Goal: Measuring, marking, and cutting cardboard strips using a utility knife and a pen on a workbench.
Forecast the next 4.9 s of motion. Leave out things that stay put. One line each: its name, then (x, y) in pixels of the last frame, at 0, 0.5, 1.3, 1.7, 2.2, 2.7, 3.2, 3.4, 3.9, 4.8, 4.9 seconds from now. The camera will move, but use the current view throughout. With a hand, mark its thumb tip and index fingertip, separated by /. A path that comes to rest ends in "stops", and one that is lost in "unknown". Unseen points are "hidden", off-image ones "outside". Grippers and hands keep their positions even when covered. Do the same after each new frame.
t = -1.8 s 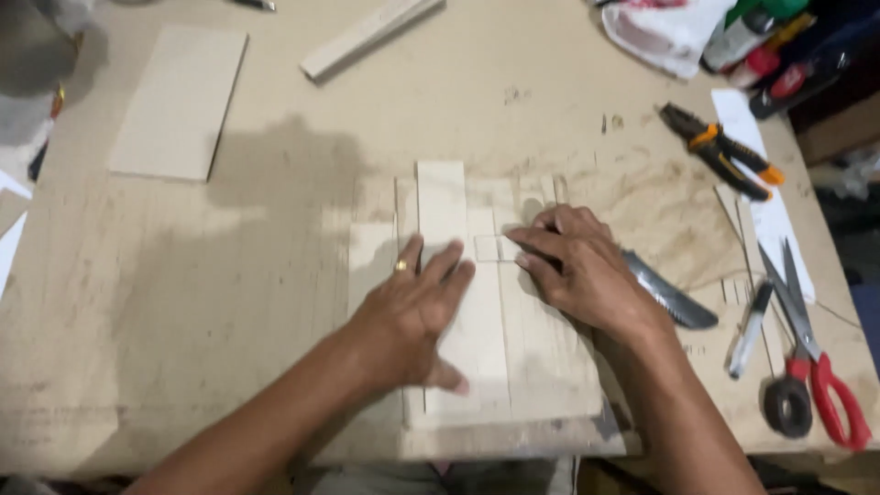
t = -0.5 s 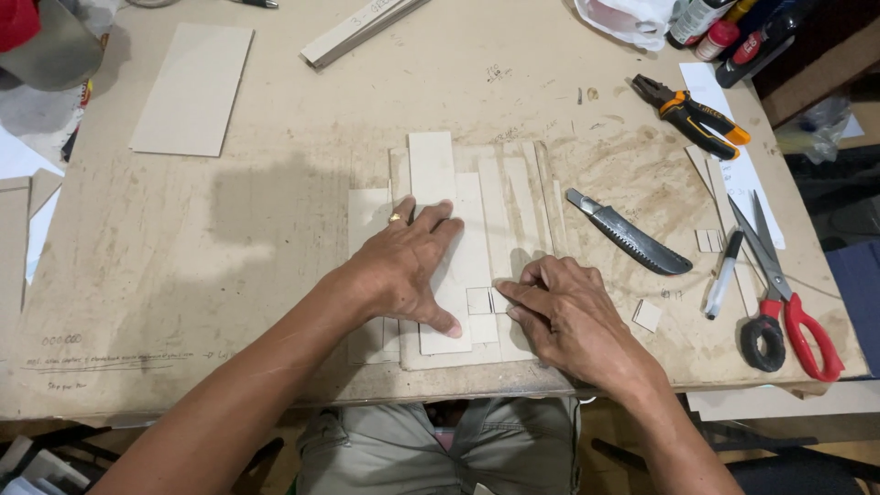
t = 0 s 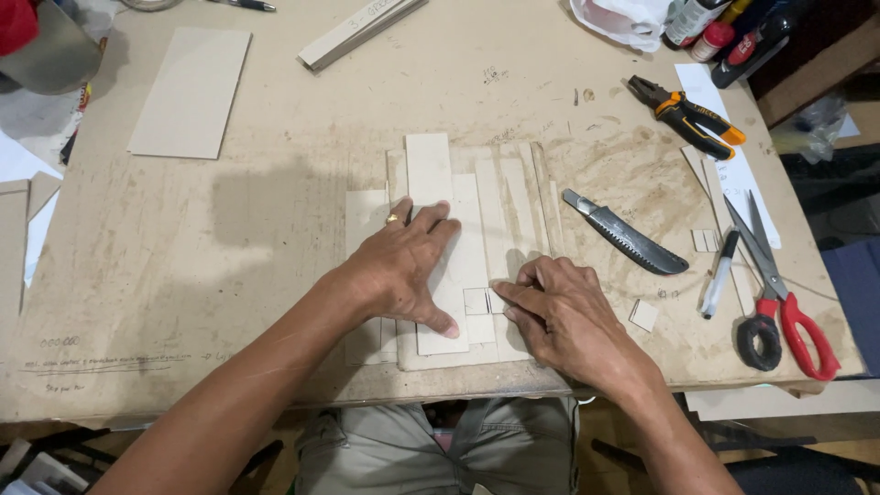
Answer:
small cardboard gauge strip with black marks: (509, 300) (601, 202) (612, 194) stops
black utility knife: (626, 235) (626, 235) (610, 242) (523, 264) (465, 216) (451, 210) (477, 363) (480, 399) (489, 266) (452, 211) (453, 223)
left hand: (447, 340)/(454, 231) (448, 341)/(451, 228) (443, 333)/(447, 223) (448, 331)/(444, 210) (448, 332)/(446, 211) (432, 328)/(439, 212) (447, 333)/(445, 218) (444, 334)/(443, 225) (445, 333)/(445, 222) (433, 331)/(440, 220) (430, 330)/(439, 219)
right hand: (512, 317)/(498, 297) (605, 214)/(602, 194) (616, 266)/(614, 231) (522, 288)/(532, 240) (473, 239)/(479, 195) (454, 231)/(462, 197) (481, 416)/(495, 350) (497, 458)/(494, 393) (492, 298)/(500, 247) (461, 237)/(464, 199) (462, 247)/(464, 211)

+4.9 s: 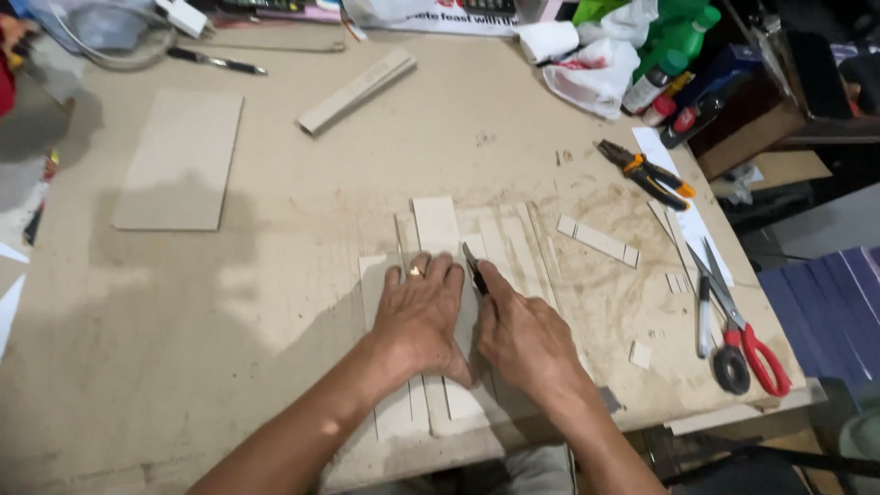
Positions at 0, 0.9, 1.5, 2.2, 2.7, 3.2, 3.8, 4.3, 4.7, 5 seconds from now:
black utility knife: (480, 283) (547, 389) (476, 274) (504, 402) (516, 449) (484, 280) (482, 290) (571, 425) (537, 341) (537, 339)
left hand: (466, 389)/(457, 276) (475, 388)/(461, 273) (475, 390)/(458, 274) (477, 392)/(457, 286) (472, 390)/(455, 285) (475, 392)/(459, 280) (471, 390)/(457, 280) (476, 393)/(460, 279) (476, 391)/(458, 270) (484, 389)/(465, 300)
right hand: (490, 305)/(481, 268) (558, 425)/(559, 372) (488, 300)/(484, 254) (521, 465)/(513, 385) outside/(519, 445) (494, 309)/(493, 259) (494, 314)/(481, 279) (565, 467)/(574, 393) (505, 379)/(548, 314) (513, 373)/(552, 316)

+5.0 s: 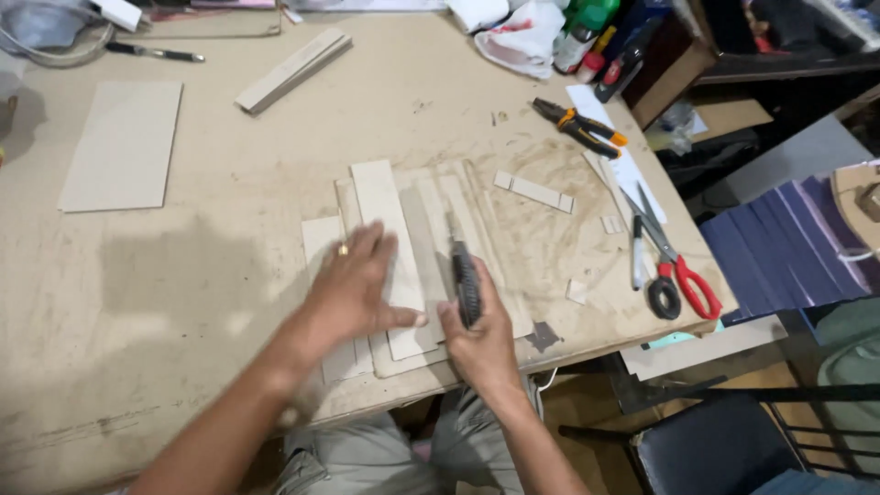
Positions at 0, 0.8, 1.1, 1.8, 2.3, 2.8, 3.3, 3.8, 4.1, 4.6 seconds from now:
black utility knife: (463, 275) (532, 265) stops
grey pen with black grip: (637, 250) (625, 253) (620, 254) (460, 302) (446, 296) (454, 289) (462, 275) (468, 273) stops
narrow cardboard strip labelled "2-GREEN": (426, 268) (388, 323) (403, 318) (408, 305) stops
left hand: (417, 324)/(398, 248) (379, 367)/(375, 351) (366, 373)/(363, 351) (379, 359)/(377, 342) stops
right hand: (439, 304)/(476, 253) (632, 244)/(636, 242) (634, 242)/(623, 215) (418, 315)/(414, 307) (413, 322)/(404, 320) (421, 306)/(417, 304) (426, 291)/(422, 291) (432, 295)/(428, 298) (432, 287)/(428, 287) (432, 288)/(428, 291)

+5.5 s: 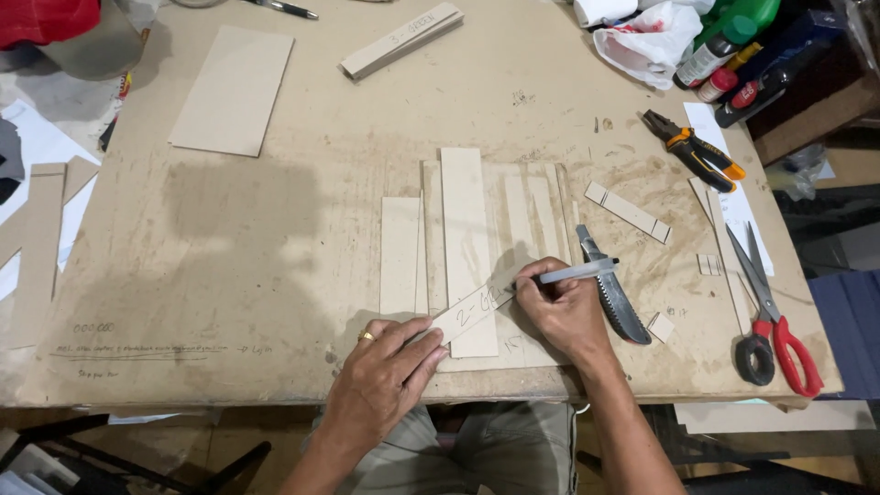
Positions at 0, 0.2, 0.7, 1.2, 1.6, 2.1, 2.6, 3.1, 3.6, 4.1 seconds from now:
grey pen with black grip: (565, 274) (563, 272) (572, 268) (580, 258) (569, 262) (623, 287) (634, 326) (638, 332) (678, 275) (690, 286)
narrow cardboard strip labelled "2-GREEN": (473, 305) (474, 306) (477, 305) (481, 305) (479, 305) (480, 299) outside (422, 23) (404, 42) (404, 42)
left hand: (442, 358)/(440, 335) (442, 358)/(441, 335) (442, 357)/(441, 333) (443, 355)/(442, 333) (443, 355)/(443, 332) (433, 341)/(433, 314) (370, 32)/(363, 14) (389, 62)/(385, 50) (420, 213)/(422, 175) (423, 327)/(407, 282)
right hand: (520, 284)/(514, 287) (515, 284)/(509, 285) (526, 282)/(521, 285) (533, 269)/(527, 269) (534, 270)/(525, 273) (569, 285)/(561, 301) (584, 307)/(578, 308) (602, 305)/(578, 306) (686, 286)/(699, 310) (592, 319)/(601, 294)

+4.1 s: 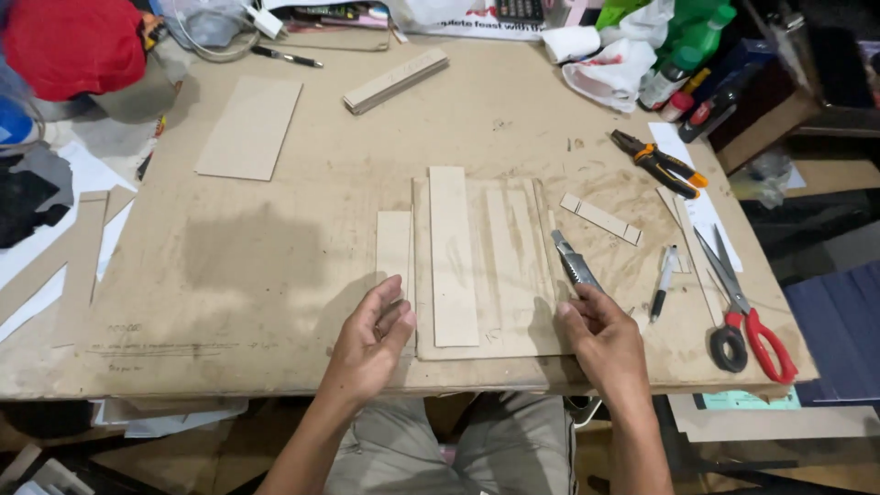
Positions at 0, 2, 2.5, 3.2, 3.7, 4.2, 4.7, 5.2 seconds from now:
black utility knife: (583, 281) (583, 281) (583, 281) (583, 281) (583, 281) (583, 281) (615, 263) hidden
thick pad of green forms: (749, 399) (760, 402) (752, 371) outside outside (475, 383) (463, 300) (605, 238)
right hand: (564, 304)/(574, 285) (734, 399)/(730, 404) (743, 370)/(739, 372) outside outside (603, 352)/(605, 316) (605, 273)/(606, 253) (657, 285)/(695, 239)

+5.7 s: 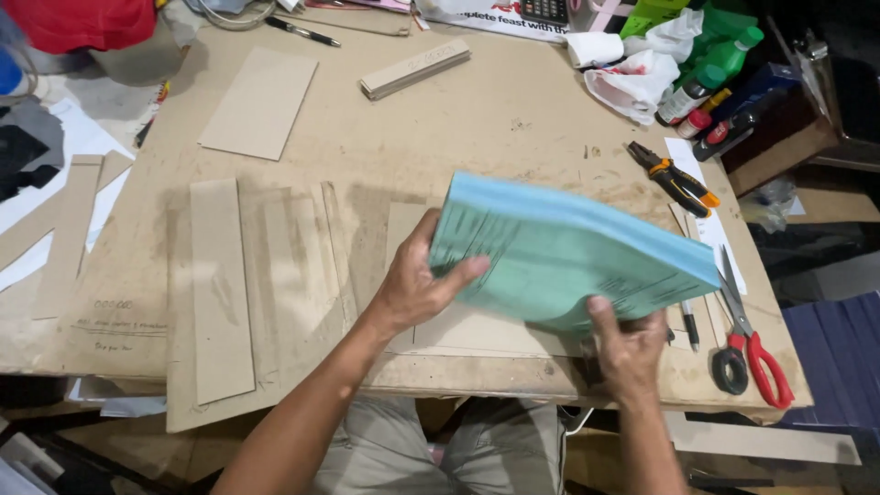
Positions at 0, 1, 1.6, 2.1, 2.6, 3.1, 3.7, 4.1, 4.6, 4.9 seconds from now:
thick pad of green forms: (571, 257) (522, 274) (506, 268) stops
left hand: (492, 263)/(474, 230) (405, 256)/(410, 243) (406, 252)/(418, 245) (409, 259)/(417, 244) (424, 290)/(412, 255) (410, 288)/(411, 256) stops
right hand: (589, 304)/(620, 271) (581, 246)/(587, 239) (568, 243)/(588, 240) (570, 247)/(576, 237) (574, 248)/(586, 243) (576, 248)/(586, 243) (567, 247)/(586, 241) (567, 244)/(582, 241) (580, 250)/(594, 245) (583, 275)/(598, 261)

